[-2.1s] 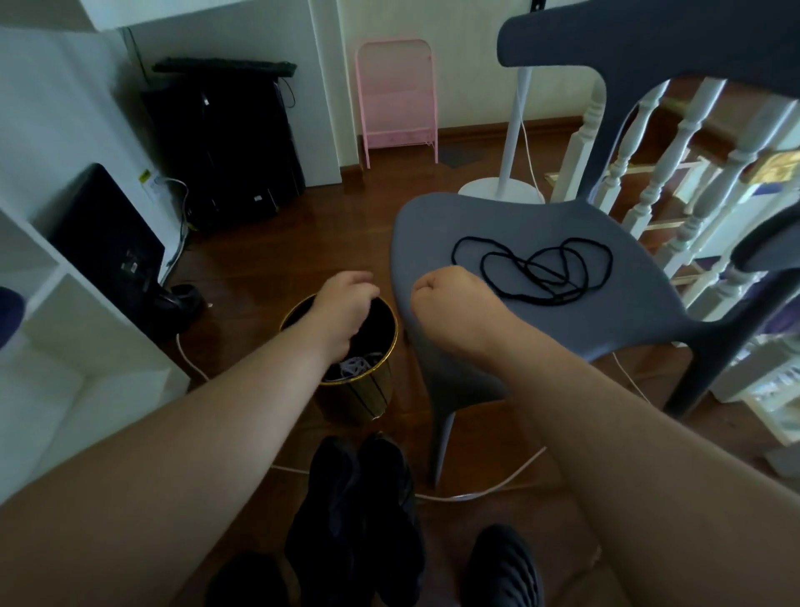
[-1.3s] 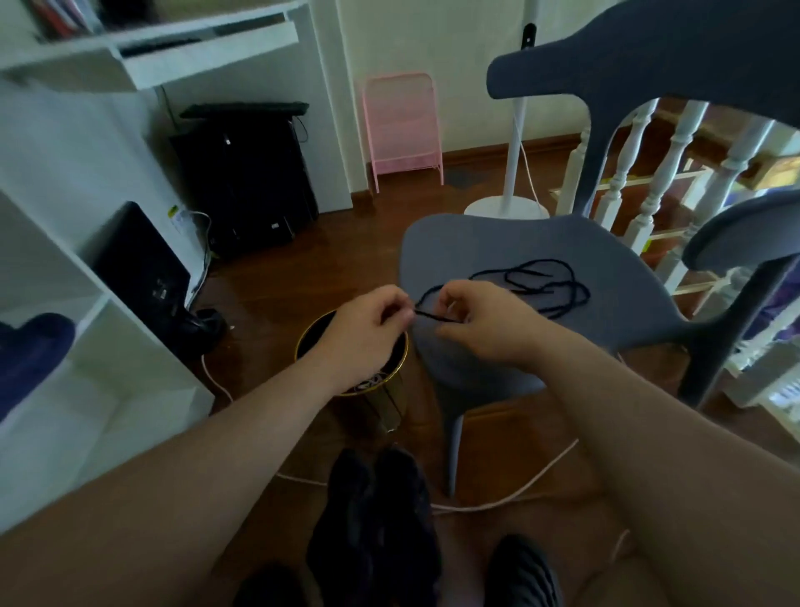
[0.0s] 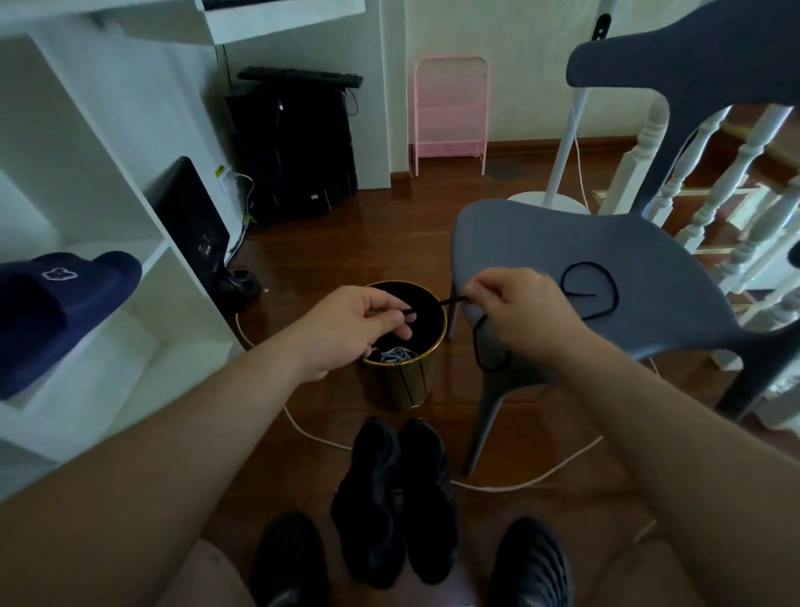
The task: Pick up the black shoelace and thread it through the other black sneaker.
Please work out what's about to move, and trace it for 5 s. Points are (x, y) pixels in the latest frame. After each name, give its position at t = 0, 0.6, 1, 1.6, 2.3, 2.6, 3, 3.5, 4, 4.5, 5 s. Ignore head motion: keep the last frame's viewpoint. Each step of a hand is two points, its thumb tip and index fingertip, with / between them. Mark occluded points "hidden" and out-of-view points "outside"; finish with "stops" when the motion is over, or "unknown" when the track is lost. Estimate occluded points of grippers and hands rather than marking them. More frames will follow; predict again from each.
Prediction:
black shoelace: (562, 290) (536, 309) (535, 306) (536, 314) (458, 350) (462, 358) (569, 290) (549, 303) (562, 298) (567, 298) (582, 296)
black sneaker: (368, 503) (368, 503) (374, 499) (365, 470) (390, 337) (388, 341) (408, 314) (401, 298) (405, 326) (407, 276) (407, 306)
left hand: (395, 312)/(409, 309) (414, 384)/(438, 363) (348, 491)/(346, 468) (344, 428)/(339, 419) (341, 326)/(363, 274) (341, 301)/(363, 253) (353, 309)/(397, 304) (413, 276)/(393, 295) (407, 280)/(405, 273) (422, 302)/(406, 301) (403, 278)/(400, 295)
right hand: (465, 286)/(466, 308) (423, 365)/(437, 374) (425, 368)/(443, 364) (416, 332)/(432, 341) (444, 277)/(435, 282) (429, 283)/(429, 280) (441, 267)/(437, 274) (420, 275)/(418, 281) (415, 272)/(410, 268) (429, 275)/(422, 277) (423, 270)/(423, 255)

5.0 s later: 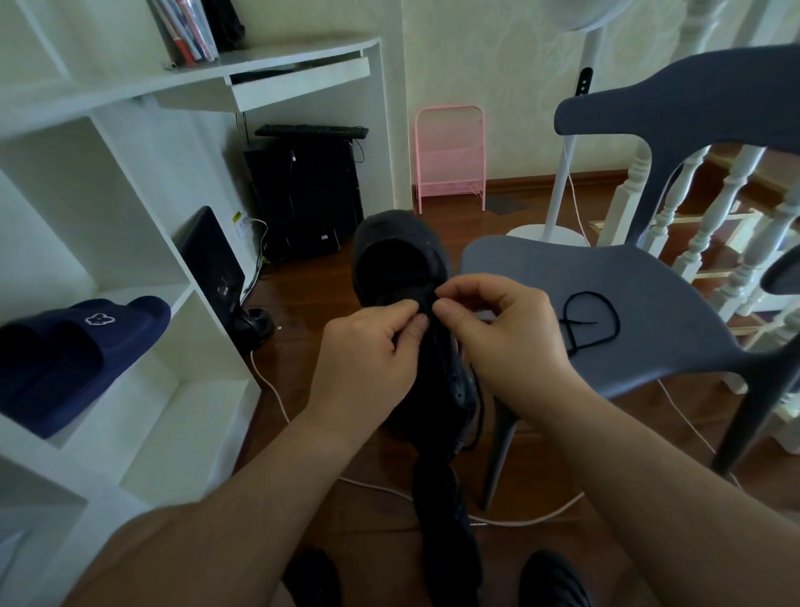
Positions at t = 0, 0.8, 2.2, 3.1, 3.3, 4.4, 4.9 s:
black sneaker: (422, 338) (450, 333) (429, 386) (441, 386) (436, 390) (437, 366) (446, 360)
left hand: (418, 313)/(415, 328) (434, 353)/(447, 347) (407, 335)/(411, 310) (417, 335)/(421, 324) (413, 332)/(419, 320) (414, 312)/(418, 305) (424, 316)/(425, 301)
right hand: (435, 305)/(436, 293) (483, 291)/(493, 313) (421, 329)/(433, 346) (434, 329)/(446, 349) (431, 330)/(440, 343) (440, 309)/(435, 313) (443, 303)/(438, 300)

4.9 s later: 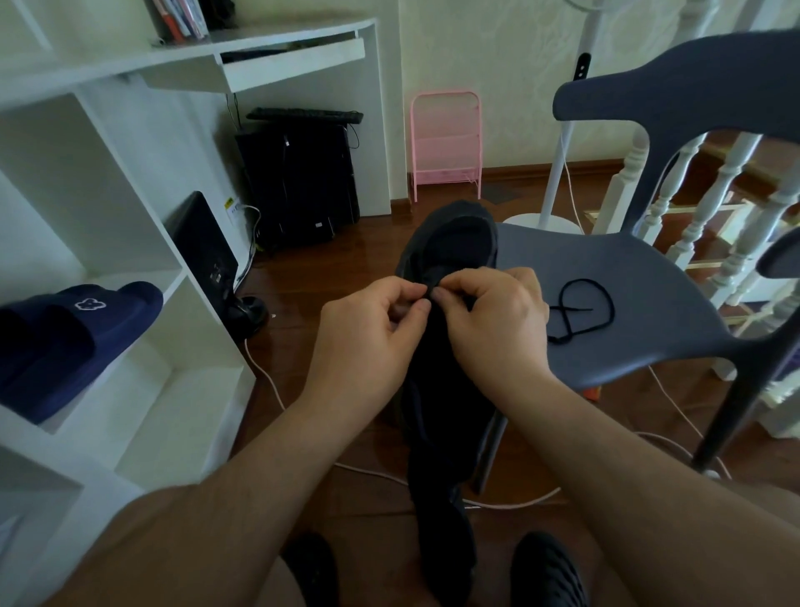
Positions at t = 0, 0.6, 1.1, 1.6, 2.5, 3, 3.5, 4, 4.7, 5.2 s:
black shoelace: (565, 312) (572, 312) (569, 310) (448, 263) (403, 265) (273, 382) (319, 319) (393, 248) (383, 249) (276, 202)
black sneaker: (444, 344) (436, 350) (424, 332) (418, 310) (361, 311) (349, 308) (372, 301) (354, 303) (352, 295) (274, 257)
left hand: (422, 299)/(423, 285) (408, 312)/(415, 257) (388, 300)/(388, 275) (302, 266)/(315, 262) (347, 288)/(304, 286) (280, 283)/(280, 313) (269, 358)/(262, 375) (317, 270)/(317, 282) (320, 298)/(311, 273) (223, 271)/(209, 236)
right hand: (441, 287)/(436, 284) (422, 297)/(462, 293) (457, 316)/(486, 344) (464, 281)/(484, 317) (401, 289)/(419, 320) (397, 272)/(404, 301) (423, 267)/(433, 306) (395, 271)/(403, 303) (377, 276)/(379, 295) (324, 288)/(321, 230)

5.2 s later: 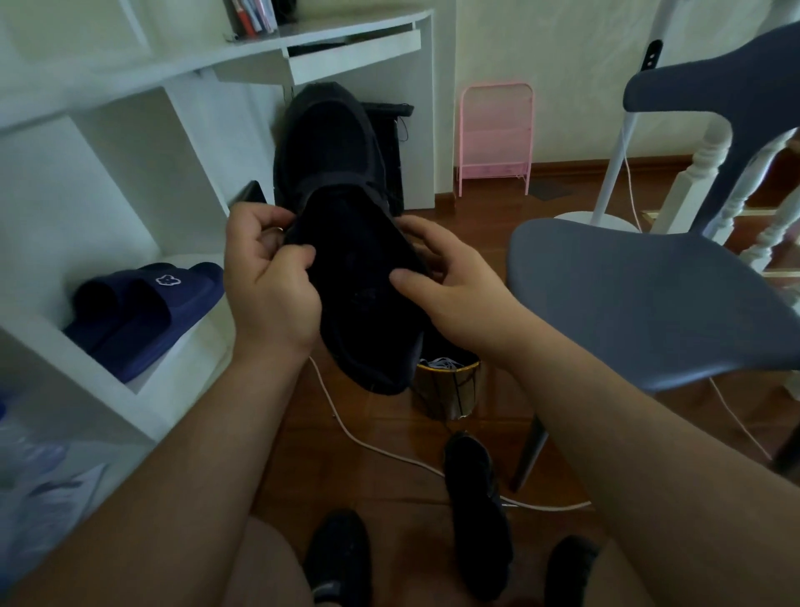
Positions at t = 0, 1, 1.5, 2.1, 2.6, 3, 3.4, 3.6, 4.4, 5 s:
black shoelace: (356, 188) (365, 296) (383, 316) (380, 404) (362, 297) (369, 303) (387, 371) (365, 333) (371, 398) (435, 481)
black sneaker: (350, 240) (415, 247) (425, 237) (416, 293) (400, 360) (410, 348) (436, 329) (460, 355) (466, 381) (470, 388)
left hand: (303, 252)/(296, 217) (342, 230)/(350, 241) (363, 221)/(367, 229) (412, 289)/(377, 261) (364, 326)/(357, 313) (368, 325)/(365, 317) (410, 338)/(392, 342) (357, 254)/(356, 294) (429, 293)/(436, 293) (459, 339)/(476, 340)
right hand: (394, 273)/(392, 217) (490, 216)/(476, 234) (496, 217)/(481, 230) (454, 262)/(447, 264) (442, 296)/(440, 321) (428, 327)/(464, 312) (475, 305)/(470, 295) (497, 302)/(494, 317) (472, 323)/(467, 327) (469, 331)/(460, 334)

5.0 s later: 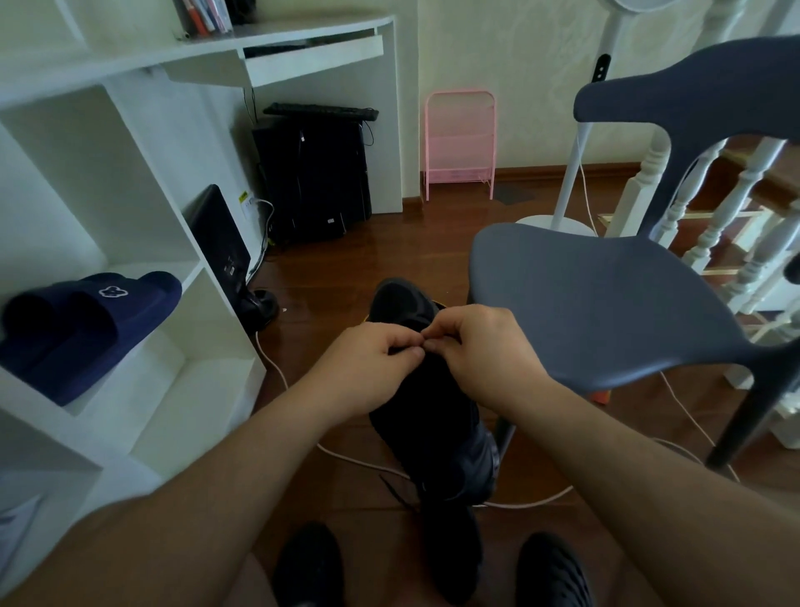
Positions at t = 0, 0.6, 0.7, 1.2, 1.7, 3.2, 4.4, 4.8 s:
black shoelace: (398, 491) (358, 290) (326, 433) (357, 439) (423, 333) (320, 352) (319, 431) (348, 412)
black sneaker: (431, 394) (451, 391) (445, 396) (445, 416) (453, 403) (446, 387) (480, 365) (451, 378)
left hand: (419, 346)/(437, 346) (343, 279)/(348, 302) (380, 305)/(379, 319) (418, 347)/(420, 367) (397, 326)/(388, 345) (204, 239)/(223, 259) (346, 342)/(352, 349) (379, 268)/(397, 254)
right hand: (429, 337)/(420, 340) (446, 335)/(444, 322) (438, 345)/(430, 304) (418, 351)/(420, 354) (439, 343)/(422, 293) (454, 327)/(456, 305) (496, 289)/(488, 317) (466, 298)/(450, 311)

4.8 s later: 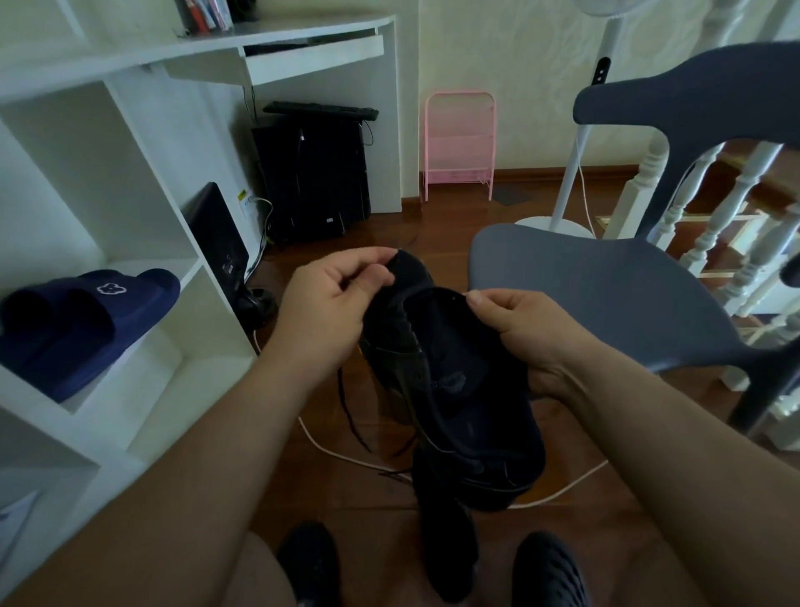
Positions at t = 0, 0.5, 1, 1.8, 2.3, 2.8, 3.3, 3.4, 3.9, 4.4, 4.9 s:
black shoelace: (348, 411) (371, 441) (369, 442) (382, 439) (394, 444) (438, 275) (408, 268) (429, 274) (449, 288) (475, 346) (468, 350)
black sneaker: (450, 378) (458, 391) (457, 386) (451, 388) (463, 389) (457, 337) (422, 331) (424, 341) (395, 337) (419, 340) (412, 343)
left hand: (379, 267)/(397, 254) (448, 318)/(438, 310) (434, 308)/(428, 317) (439, 307)/(436, 313) (448, 351)/(460, 302) (418, 313)/(419, 333) (379, 302)/(381, 318) (387, 306)/(387, 321) (360, 302)/(360, 321) (384, 304)/(384, 321) (374, 305)/(374, 328)
right hand: (465, 298)/(449, 311) (458, 316)/(439, 318) (460, 310)/(440, 313) (459, 287)/(439, 317) (468, 297)/(460, 300) (502, 272)/(490, 275) (474, 301)/(477, 303) (465, 309)/(474, 313) (522, 283)/(521, 291) (475, 304)/(471, 307) (465, 321)/(464, 308)

